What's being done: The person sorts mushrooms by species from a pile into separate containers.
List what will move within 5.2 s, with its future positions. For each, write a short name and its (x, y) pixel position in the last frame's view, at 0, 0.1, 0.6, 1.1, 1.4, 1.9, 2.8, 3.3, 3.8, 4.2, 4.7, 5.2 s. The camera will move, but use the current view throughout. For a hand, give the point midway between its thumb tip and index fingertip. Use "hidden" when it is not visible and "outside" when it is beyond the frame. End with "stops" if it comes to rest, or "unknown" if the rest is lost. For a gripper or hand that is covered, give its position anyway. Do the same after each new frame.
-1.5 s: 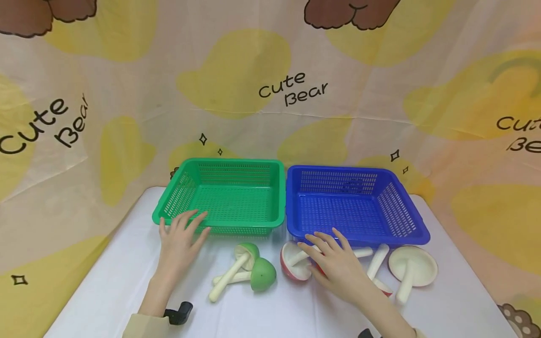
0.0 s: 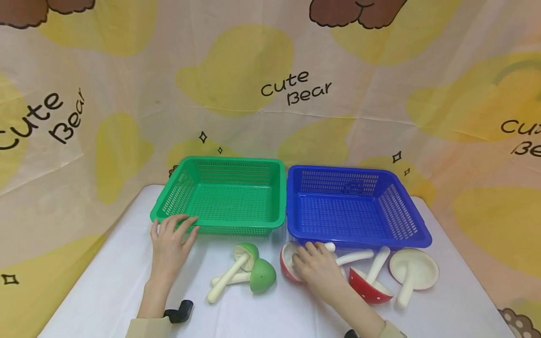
red-capped toy mushroom: (296, 260) (295, 260) (295, 260) (291, 258) (287, 255) (278, 232) (249, 205) (239, 200) (237, 206) (238, 210) stops
right hand: (297, 261) (296, 261) (297, 261) (300, 258) (299, 253) (286, 230) (254, 201) (244, 198) (243, 207) (243, 210) (242, 207) (249, 196)

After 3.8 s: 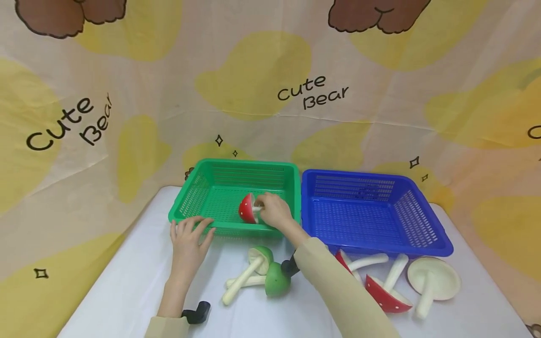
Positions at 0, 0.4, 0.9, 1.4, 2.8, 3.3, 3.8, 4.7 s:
right hand: (257, 210) (257, 212) (257, 209) (264, 199) (323, 225) (345, 248) (355, 264) (350, 268)

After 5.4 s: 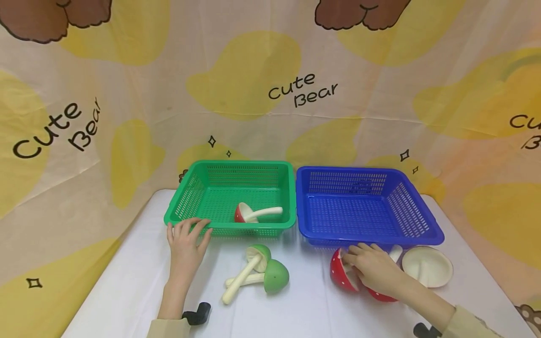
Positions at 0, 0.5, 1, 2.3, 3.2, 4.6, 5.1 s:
red-capped toy mushroom: (347, 269) (339, 267) (328, 258) (270, 203) (251, 188) (251, 196) (252, 197)
right hand: (344, 265) (339, 267) (330, 259) (274, 201) (252, 188) (258, 196) (262, 192)

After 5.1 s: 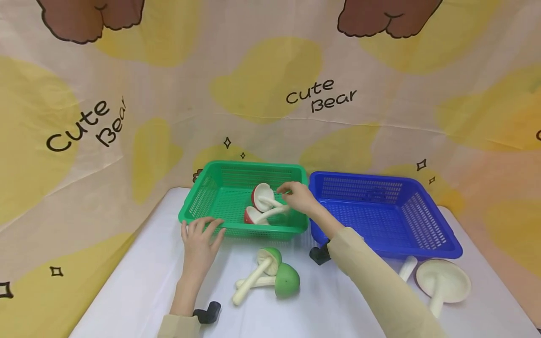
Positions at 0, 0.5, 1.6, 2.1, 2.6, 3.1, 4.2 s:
red-capped toy mushroom: (406, 271) (406, 271) (406, 271) (406, 271) (406, 271) (401, 293) (399, 292)
right hand: (276, 194) (289, 200) (338, 231) (366, 256) (383, 280) (391, 288) (392, 290)

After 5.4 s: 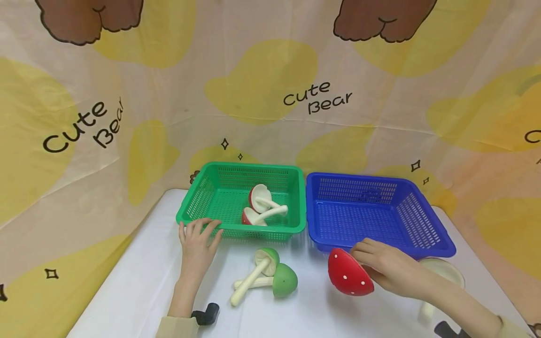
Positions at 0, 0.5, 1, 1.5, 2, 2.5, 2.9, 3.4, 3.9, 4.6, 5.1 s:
red-capped toy mushroom: (353, 270) (325, 236) (299, 201) (284, 186) (282, 190) (280, 194) (277, 196) (276, 196) (277, 196) stops
right hand: (350, 272) (326, 238) (298, 202) (281, 186) (280, 190) (279, 194) (277, 196) (278, 194) (288, 192) (301, 203) (326, 218)

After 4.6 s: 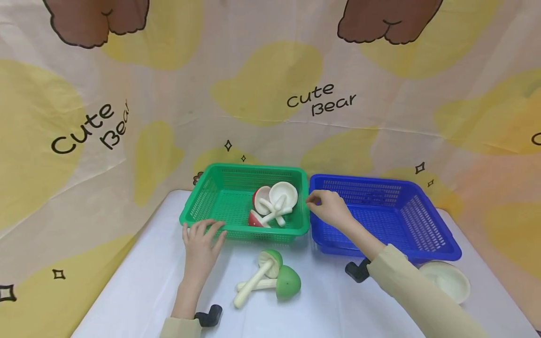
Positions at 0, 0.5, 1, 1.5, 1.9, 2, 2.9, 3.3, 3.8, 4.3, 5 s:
wide red-capped toy mushroom: (445, 283) (445, 283) (445, 283) (445, 283) (445, 283) (445, 283) (445, 283) (444, 287) (445, 290) (450, 287) (431, 270)
right hand: (304, 205) (329, 220) (360, 234) (396, 260) (415, 272) (420, 274) (435, 286) (436, 292) (438, 292) (444, 291) (422, 277)

